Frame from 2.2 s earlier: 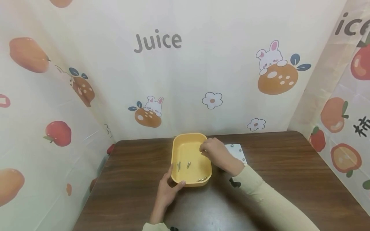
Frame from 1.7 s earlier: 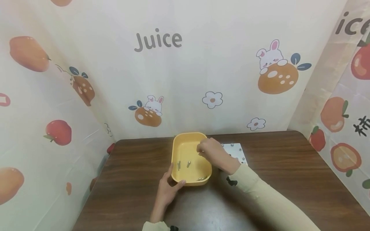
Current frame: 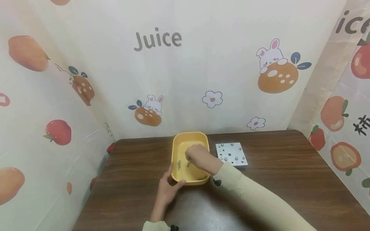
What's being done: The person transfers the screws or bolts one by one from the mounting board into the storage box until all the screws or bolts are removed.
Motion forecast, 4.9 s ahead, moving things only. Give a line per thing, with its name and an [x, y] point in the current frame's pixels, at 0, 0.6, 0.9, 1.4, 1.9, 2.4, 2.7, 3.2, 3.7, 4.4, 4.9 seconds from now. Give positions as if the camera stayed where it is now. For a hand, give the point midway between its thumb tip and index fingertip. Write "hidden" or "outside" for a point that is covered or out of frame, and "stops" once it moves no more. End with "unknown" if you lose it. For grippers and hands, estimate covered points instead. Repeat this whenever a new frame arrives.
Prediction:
right hand: [193, 161] [190, 165] [189, 167] [189, 167] [188, 166] [189, 169] [189, 170] [190, 169] [191, 169] [191, 168] [196, 164]

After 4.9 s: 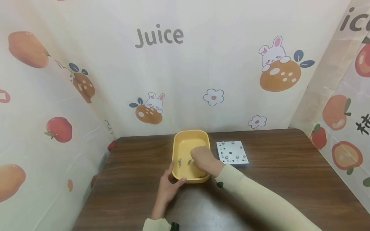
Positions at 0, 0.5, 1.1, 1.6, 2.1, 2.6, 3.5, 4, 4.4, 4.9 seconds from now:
right hand: [197, 162] [198, 160] [201, 159] [204, 160] [208, 158] [217, 157] [237, 157] [243, 159] [246, 159] [246, 158]

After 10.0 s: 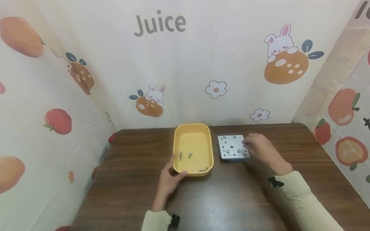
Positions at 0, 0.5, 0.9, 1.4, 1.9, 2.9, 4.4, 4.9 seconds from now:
small silver bolt: [243, 145] [236, 146] [232, 145] [228, 144] [223, 143] [212, 145] [198, 147] [195, 149]
right hand: [246, 146] [237, 148] [234, 146] [229, 144] [225, 144] [212, 145] [198, 148] [195, 149]

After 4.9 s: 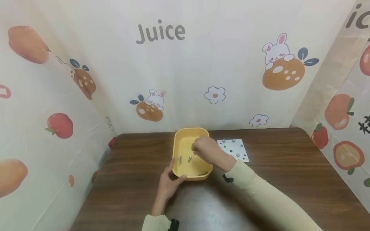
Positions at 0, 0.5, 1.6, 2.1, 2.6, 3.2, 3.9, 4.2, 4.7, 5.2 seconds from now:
right hand: [195, 153] [193, 155] [195, 155] [195, 155] [193, 158] [189, 162] [188, 157] stops

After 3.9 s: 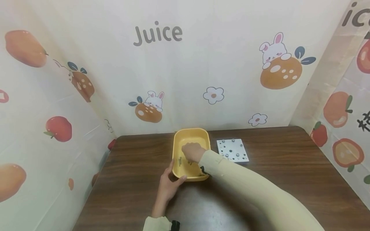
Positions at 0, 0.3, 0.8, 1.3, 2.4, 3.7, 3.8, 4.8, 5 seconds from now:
right hand: [188, 158] [189, 159] [189, 157] [189, 159] [192, 156] [197, 156] [197, 155] [210, 152] [212, 153]

